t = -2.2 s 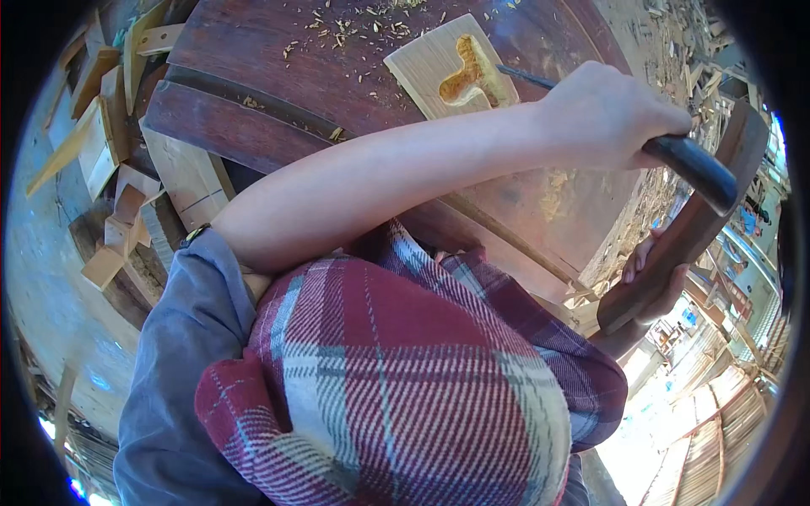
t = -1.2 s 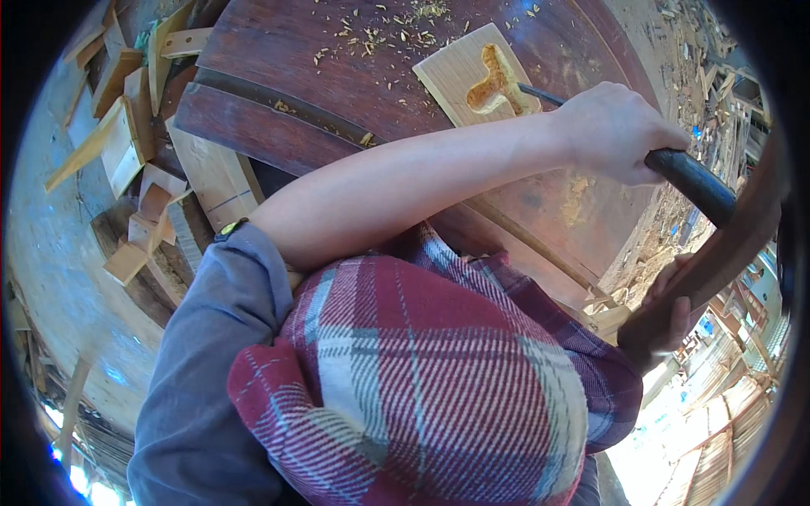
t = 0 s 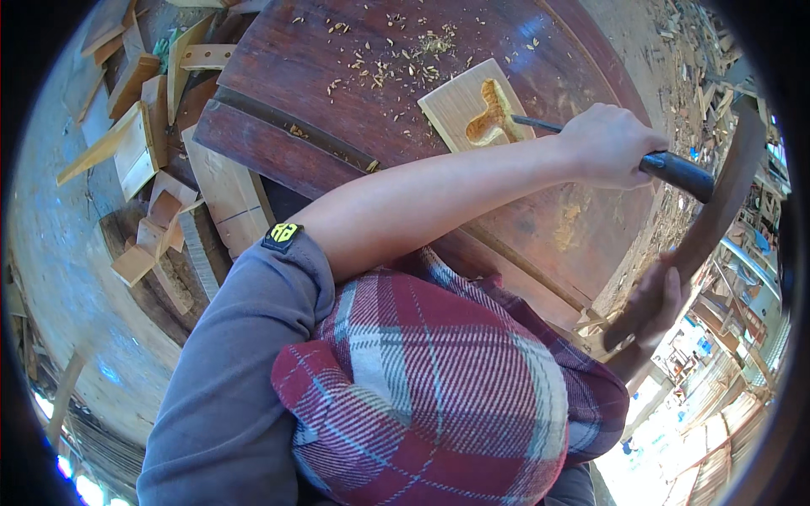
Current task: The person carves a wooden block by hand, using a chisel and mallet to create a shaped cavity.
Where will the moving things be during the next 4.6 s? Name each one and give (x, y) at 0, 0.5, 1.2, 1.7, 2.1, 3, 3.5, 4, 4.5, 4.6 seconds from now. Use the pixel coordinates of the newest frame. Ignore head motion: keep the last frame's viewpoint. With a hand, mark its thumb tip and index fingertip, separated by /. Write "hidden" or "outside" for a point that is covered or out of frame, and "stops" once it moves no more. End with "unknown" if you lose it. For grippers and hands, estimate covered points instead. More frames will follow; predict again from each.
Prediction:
black-handled chisel: (659, 166) (657, 161) (655, 146) (652, 221) (654, 214) (657, 196) (667, 185) (655, 183) stops
long wooden mallet stick: (706, 230) (719, 275) (722, 265) (714, 272) (715, 276) (709, 255) (721, 316) (702, 244) (719, 312) (700, 261)
left hand: (647, 176)/(651, 165) (642, 171)/(645, 159) (639, 158)/(639, 151) (639, 220)/(637, 205) unknown
right hand: (673, 271)/(660, 254) (708, 293)/(699, 265) (706, 293)/(690, 257) (702, 301)/(684, 270) (705, 297)/(686, 269) (681, 309)/(684, 272) (705, 320)/(702, 287) (675, 294)/(669, 269) (699, 330)/(679, 302) (693, 316)/(679, 283)

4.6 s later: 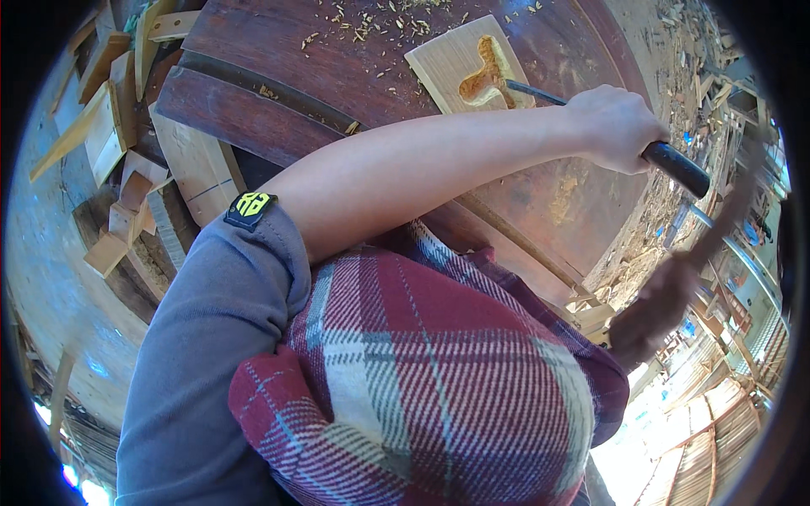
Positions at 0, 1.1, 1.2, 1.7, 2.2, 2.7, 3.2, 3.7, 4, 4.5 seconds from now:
black-handled chisel: (661, 156) (668, 205) (669, 202) (669, 207) (681, 192) (677, 185) (680, 163) (683, 163) (679, 162) (662, 153)
long wooden mallet stick: (705, 248) (711, 271) (714, 271) (713, 275) (721, 317) (718, 327) (713, 260) (725, 315) (727, 310) (707, 226)
left hand: (643, 164)/(647, 159) (643, 202)/(647, 191) (646, 201)/(649, 190) (649, 206)/(651, 191) (660, 195)/(664, 180) (662, 192)/(659, 177) (663, 173)/(659, 161) (663, 170)/(661, 161) (657, 167)/(656, 159) (650, 162)/(650, 156)
right hand: (695, 304)/(682, 268) (702, 303)/(681, 268) (703, 303)/(682, 268) (703, 306)/(682, 270) (717, 342)/(703, 296) (714, 345)/(705, 300) (685, 305)/(698, 267) (724, 308)/(713, 268) (724, 298)/(709, 262) (689, 269)/(679, 240)

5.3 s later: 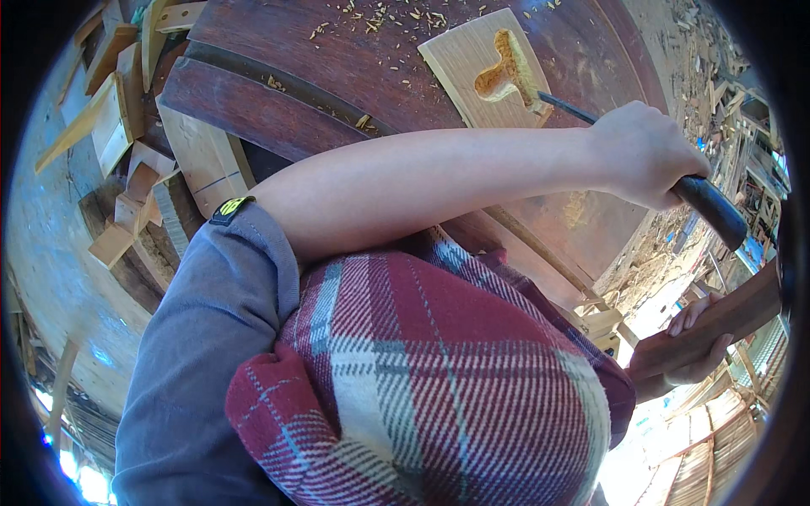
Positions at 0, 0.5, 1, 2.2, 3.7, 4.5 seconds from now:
black-handled chisel: (696, 194) (694, 201) (687, 209) (681, 177) (675, 199) (683, 196)
long wooden mallet stick: (724, 323) (726, 325) (725, 324) (717, 246) (736, 292) (721, 326)
left hand: (674, 196)/(677, 186) (676, 204)/(678, 191) (671, 211)/(672, 200) (666, 184)/(665, 175) (659, 202)/(663, 186) (663, 196)/(667, 182)
right hand: (730, 333)/(717, 291) (721, 339)/(708, 295) (719, 345)/(711, 295) (692, 287)/(683, 258) (701, 328)/(694, 285) (698, 320)/(694, 282)

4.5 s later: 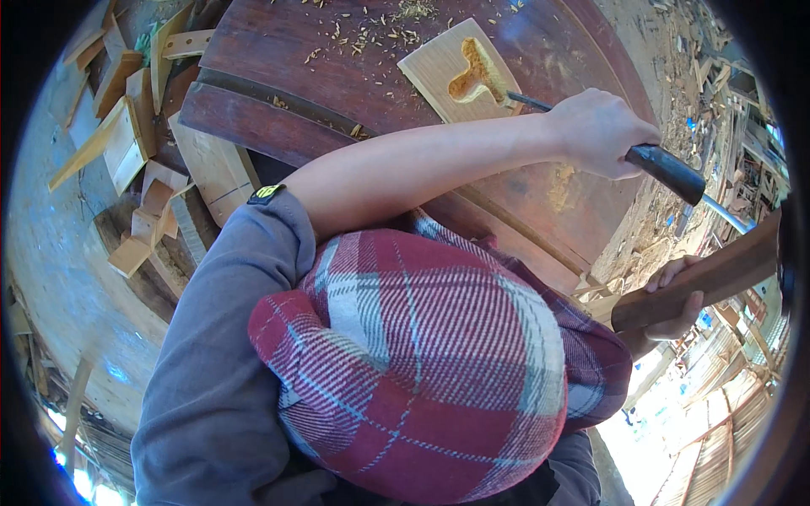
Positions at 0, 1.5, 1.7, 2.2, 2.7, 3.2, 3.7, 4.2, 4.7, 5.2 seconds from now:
black-handled chisel: (649, 159) (653, 180) (649, 177) (647, 181) (656, 152) (651, 137) (664, 145) (643, 129) (657, 143) (658, 159)
long wooden mallet stick: (711, 278) (698, 226) (705, 227) (706, 229) (709, 236) (697, 212) (723, 281) (698, 206) (697, 225) (718, 248)
left hand: (629, 162)/(632, 149) (634, 179)/(633, 168) (630, 173)/(628, 162) (631, 178)/(628, 166) (641, 156)/(638, 146) (637, 145)/(633, 136) (643, 152)/(642, 147) (624, 135)/(627, 127) (634, 147)/(638, 142) (635, 157)/(635, 151)
right hand: (686, 276)/(677, 241) (680, 261)/(670, 234) (680, 266)/(668, 238) (682, 268)/(669, 241) (684, 272)/(672, 244) (673, 254)/(661, 225) (710, 299)/(695, 268) (679, 251)/(669, 227) (682, 261)/(668, 234) (705, 279)/(689, 246)

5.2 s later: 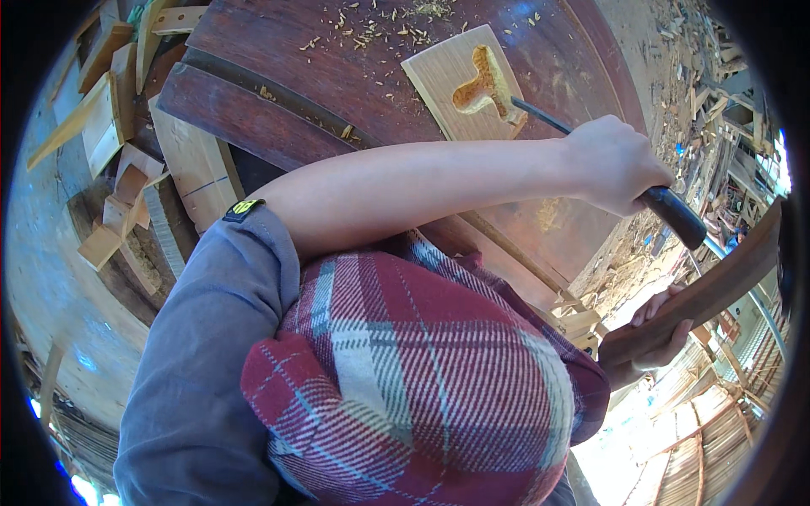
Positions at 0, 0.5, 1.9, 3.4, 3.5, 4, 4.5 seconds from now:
black-handled chisel: (662, 202) (664, 186) (660, 169) (661, 188) (660, 189) (657, 162) (668, 166)
long wooden mallet stick: (706, 293) (707, 287) (711, 291) (704, 307) (703, 299) (697, 265) (709, 292)
left hand: (639, 197)/(640, 191) (643, 188)/(642, 178) (639, 175)/(641, 169) (641, 187)/(640, 179) (641, 187)/(641, 179) (637, 163)/(639, 157) (644, 172)/(646, 167)
right hand: (690, 321)/(677, 287) (685, 318)/(671, 284) (692, 318)/(677, 284) (680, 337)/(683, 298) (673, 325)/(671, 291) (667, 302)/(661, 278) (682, 316)/(672, 292)

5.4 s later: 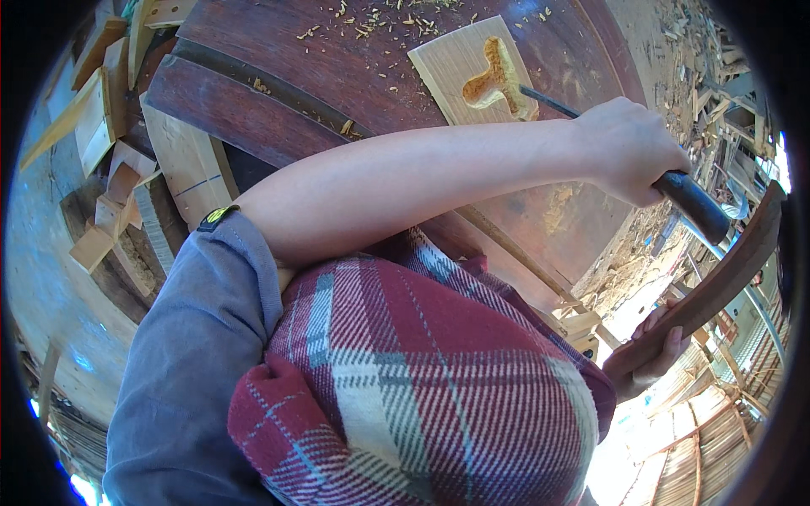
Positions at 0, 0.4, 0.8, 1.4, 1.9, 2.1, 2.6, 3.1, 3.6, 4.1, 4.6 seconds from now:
black-handled chisel: (677, 188) (672, 186) (670, 172) (662, 156) (554, 54) (497, 23) outside outside outside (422, 100) (558, 109)
long wooden mallet stick: (711, 293) (713, 300) (707, 306) (683, 257) (652, 238) (581, 175) (580, 198) (568, 198) (572, 193) (567, 207) (574, 198)
carved wooden block: (473, 75) (473, 75) (473, 75) (473, 75) (508, 94) (485, 97) (518, 60) outside outside (479, 125) (546, 170)
left hand: (652, 187)/(656, 181) (651, 184)/(652, 179) (649, 176)/(649, 169) (636, 157)/(640, 154) (542, 26)/outside (505, 59)/(487, 12) (476, 5)/outside outside outside (443, 123)/(402, 113) (569, 159)/(556, 107)
right hand: (681, 325)/(674, 299) (683, 332)/(676, 306) (675, 321)/(669, 292) (664, 291)/(652, 268) (630, 266)/(623, 250) (557, 218)/(557, 208) (574, 207)/(550, 207) (570, 202)/(546, 202) (570, 204)/(545, 203) (570, 203)/(545, 202) (572, 209)/(547, 208)

